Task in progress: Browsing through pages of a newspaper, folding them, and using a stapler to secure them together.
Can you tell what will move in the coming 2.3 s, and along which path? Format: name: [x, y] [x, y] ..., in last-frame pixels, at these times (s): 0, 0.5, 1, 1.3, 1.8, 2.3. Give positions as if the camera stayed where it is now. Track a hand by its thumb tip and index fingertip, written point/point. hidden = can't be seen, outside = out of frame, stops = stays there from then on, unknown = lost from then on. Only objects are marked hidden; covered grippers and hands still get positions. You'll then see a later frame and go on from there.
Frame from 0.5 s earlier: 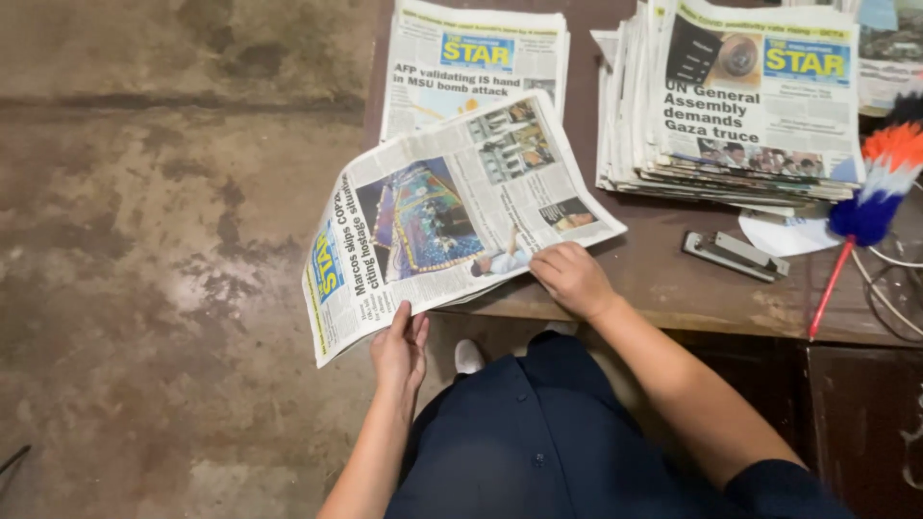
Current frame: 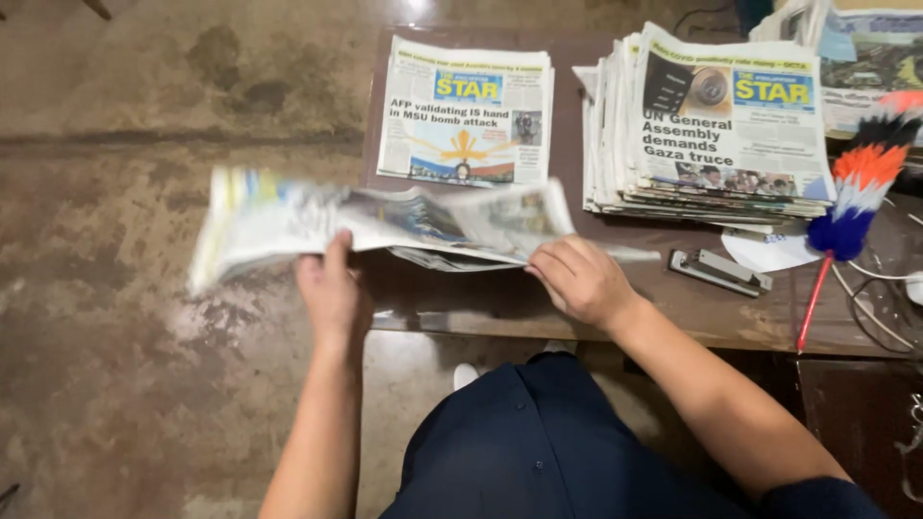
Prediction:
Philippine Star newspaper with 'Marcos skips COP28' headline: [404, 223] [455, 185] [487, 253] [486, 248] [507, 105] [490, 319]
left hand: [341, 232]/[336, 235] [347, 153]/[375, 140] [409, 237]/[391, 233] [408, 231]/[411, 226] [363, 145]/[367, 133] [405, 346]/[390, 352]
right hand: [529, 265]/[530, 256] [464, 387]/[455, 363] [564, 275]/[583, 253] [567, 254]/[595, 248] [707, 118]/[678, 108] [575, 337]/[591, 343]

